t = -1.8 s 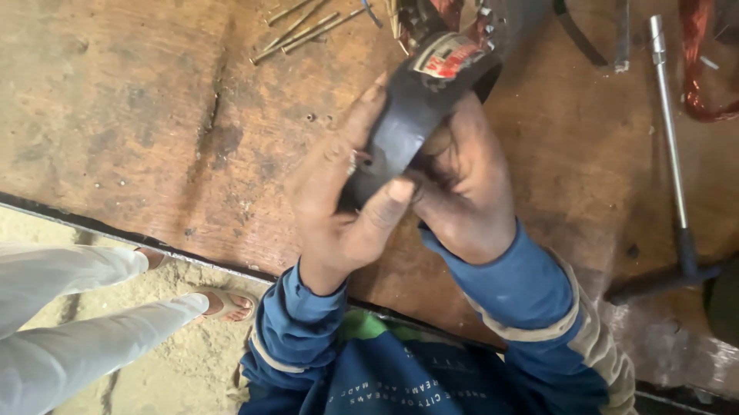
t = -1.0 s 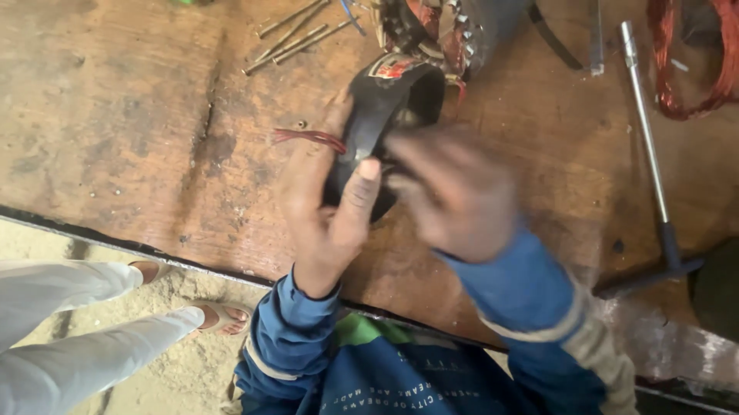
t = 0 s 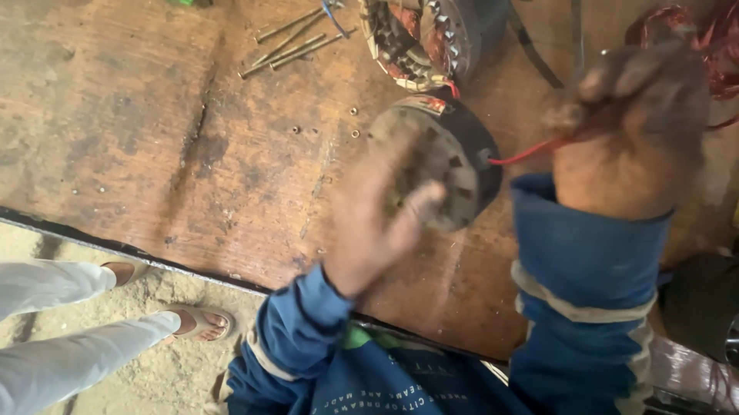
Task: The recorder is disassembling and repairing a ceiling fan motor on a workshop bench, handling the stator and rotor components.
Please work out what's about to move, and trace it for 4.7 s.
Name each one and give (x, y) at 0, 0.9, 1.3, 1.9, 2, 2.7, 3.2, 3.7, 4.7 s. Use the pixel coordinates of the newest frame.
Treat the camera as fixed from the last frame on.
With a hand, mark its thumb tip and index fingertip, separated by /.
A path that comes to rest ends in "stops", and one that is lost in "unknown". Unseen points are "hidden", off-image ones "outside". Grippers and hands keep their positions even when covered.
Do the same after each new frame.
black motor end cover with red and white label: (436, 161) (448, 139) (452, 82) (460, 85) (464, 83) (442, 93) (440, 90) (435, 85) (474, 87)
stator with copper windings: (416, 35) (416, 35) (416, 35) outside outside outside outside stops
black vented motor end cover with rivets: (485, 21) (485, 21) (485, 21) outside outside outside outside outside outside
red lead wires: (537, 150) (585, 161) (594, 127) (552, 171) (552, 171) (552, 171) (552, 171) (552, 171) (581, 133)
left hand: (446, 190)/(418, 125) (402, 161)/(399, 99) (400, 108)/(399, 42) (404, 104)/(411, 35) (406, 102)/(415, 33) (369, 117)/(399, 56) (370, 118)/(392, 62) (370, 123)/(385, 60) (420, 105)/(450, 47)
right hand: (652, 110)/(640, 96) (730, 107)/(698, 107) (728, 102)/(709, 88) outside outside (532, 3)/outside outside outside (602, 130)/(580, 129)

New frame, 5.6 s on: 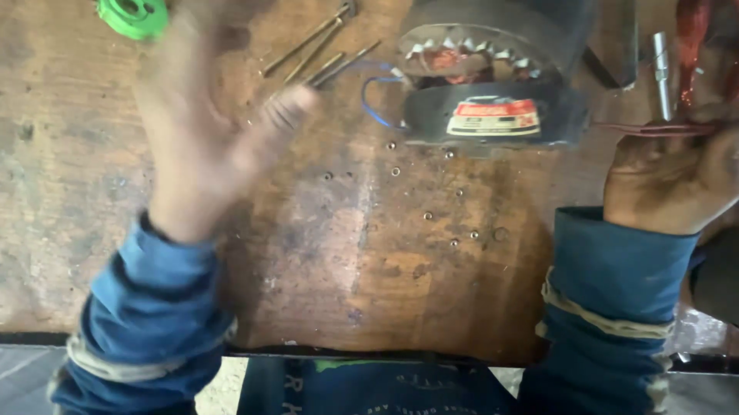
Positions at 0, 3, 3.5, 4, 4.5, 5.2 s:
black motor end cover with red and white label: (494, 115) (590, 131) (579, 160) (547, 164) (579, 110) (615, 85)
stator with copper windings: (476, 60) hidden (619, 103) (536, 88) (583, 61) (588, 47)
black vented motor end cover with rivets: (502, 14) hidden hidden (539, 21) (529, 28) (546, 23)
right hand: (734, 141)/(708, 133) (593, 151)/(682, 100) (581, 178)/(668, 115) (571, 189)/(647, 127) (616, 129)/(694, 60) (652, 102)/(709, 49)

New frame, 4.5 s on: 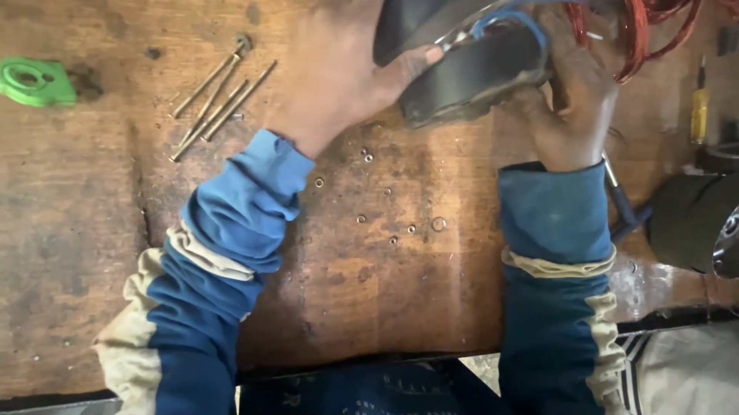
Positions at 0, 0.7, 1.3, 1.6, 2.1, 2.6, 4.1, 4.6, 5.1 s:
black motor end cover with red and white label: (473, 75) (498, 50) (484, 56) (465, 77) (456, 93) (467, 131) (475, 151) (480, 148) (498, 102)
stator with copper windings: (456, 32) (459, 24) (431, 22) (436, 40) (433, 61) (446, 90) (446, 106) (451, 104) (455, 84)
black vented motor end cover with rivets: (413, 21) (424, 12) (400, 14) (420, 4) (417, 14) (407, 66) (392, 80) (402, 82) (408, 69)
rotor with steel shaft: hidden hidden hidden outside outside (336, 45) (347, 79) (357, 80) (327, 67)
left hand: (428, 57)/outside (474, 114)/outside (421, 112)/outside (426, 135)/(357, 8) (403, 34)/(394, 12) (421, 94)/(388, 32) (343, 89)/(341, 69) (353, 89)/(347, 69) (438, 146)/(391, 13)
right hand: (511, 84)/(547, 15) (539, 60)/(565, 8) (525, 106)/(520, 88) (493, 95)/(509, 42) (532, 84)/(524, 51) (472, 116)/(455, 50) (474, 106)/(457, 63) (479, 90)/(464, 61) (567, 55)/(523, 5)

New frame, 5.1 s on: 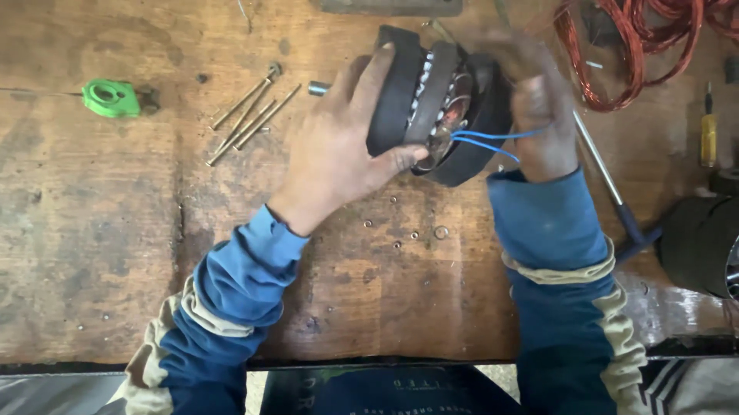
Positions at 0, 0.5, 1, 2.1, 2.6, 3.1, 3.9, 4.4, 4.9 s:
black motor end cover with red and white label: (476, 124) (478, 120) (460, 115) (450, 149) (455, 146) (431, 158) (448, 198) (483, 178) hidden
stator with copper windings: (439, 106) (433, 104) (427, 104) (421, 122) (425, 117) (410, 118) (428, 146) (443, 148) hidden
black vented motor end cover with rivets: (395, 92) (386, 88) (390, 88) (384, 104) (371, 94) (375, 80) (390, 80) (392, 91) (506, 156)
rotor with steel shaft: (321, 89) (316, 85) (318, 90) (344, 107) (334, 99) (315, 79) (395, 151) (413, 128) (489, 120)
left hand: (424, 163)/(380, 43) (401, 141)/(376, 44) (403, 142)/(378, 51) (335, 117)/(334, 99) (332, 106)/(328, 93) (380, 112)/(352, 35) (401, 67)/(382, 62) (386, 119)/(355, 63) (530, 195)/(549, 163)
right hand: (534, 84)/(498, 38) (523, 74)/(477, 62) (492, 143)/(464, 60) (457, 98)/(422, 83) (474, 85)/(440, 81) (451, 89)/(439, 89) (434, 170)/(440, 150) (483, 155)/(488, 95) (633, 190)/(618, 152)

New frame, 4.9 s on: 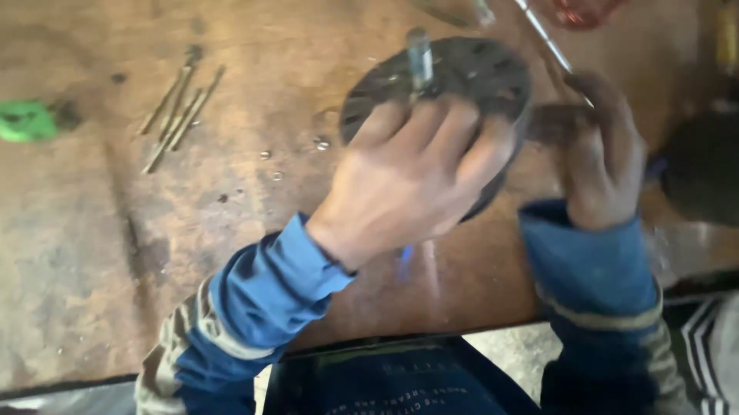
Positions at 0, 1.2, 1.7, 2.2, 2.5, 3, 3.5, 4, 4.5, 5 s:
stator with copper windings: hidden hidden hidden hidden (392, 164) (392, 164) (369, 174) (380, 172) (385, 173) (400, 173)
black vented motor end cover with rivets: (439, 110) (475, 127) (447, 124) (470, 121) (323, 98) (174, 198) (167, 201) stops
rotor with steel shaft: (420, 63) (486, 128) (486, 128) (486, 128) (486, 128) (398, 152) (398, 162) (422, 172) (427, 180) (429, 175)
left hand: (473, 151)/(485, 113) (395, 111)/(424, 88) (390, 77)/(369, 18) (394, 135)/(354, 54) (256, 141)/(243, 59) (122, 199)/(101, 166) (373, 170)/(344, 130) (391, 181)/(367, 130) (391, 177)/(371, 135) (400, 171)/(375, 129)
right hand: (588, 126)/(577, 77) (541, 92)/(517, 55) (521, 117)/(524, 90) (545, 73)/(514, 21) (585, 39)/(531, 3) (396, 212)/(371, 187) (391, 193)/(392, 169) (432, 210)/(438, 193) (445, 201)/(456, 172) (492, 161)/(481, 163)

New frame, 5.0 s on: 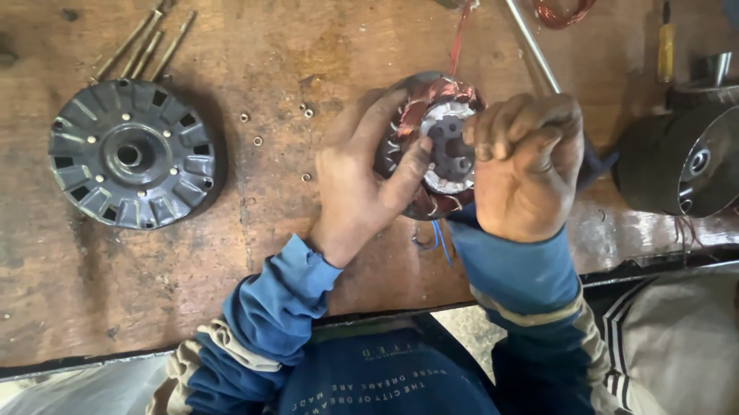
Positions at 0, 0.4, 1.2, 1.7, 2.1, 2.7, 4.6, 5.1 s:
stator with copper windings: (436, 145) (438, 143) (436, 143) (425, 152) (423, 152) (416, 153) (405, 135) (405, 135)
rotor with steel shaft: (454, 148) (453, 145) (436, 150) (425, 155) (426, 159) (433, 161) outside outside
left hand: (424, 141)/(401, 89) (421, 138)/(400, 93) (386, 123)/(385, 92) (459, 188)/(427, 100) (451, 170)/(448, 133) (453, 173)/(455, 145) outside outside
right hand: (546, 141)/(521, 140) (542, 148)/(509, 140) (500, 169)/(474, 164) (489, 146)/(452, 141) (548, 158)/(552, 99) (484, 134)/(470, 103) (497, 122)/(487, 93) (511, 131)/(504, 102)

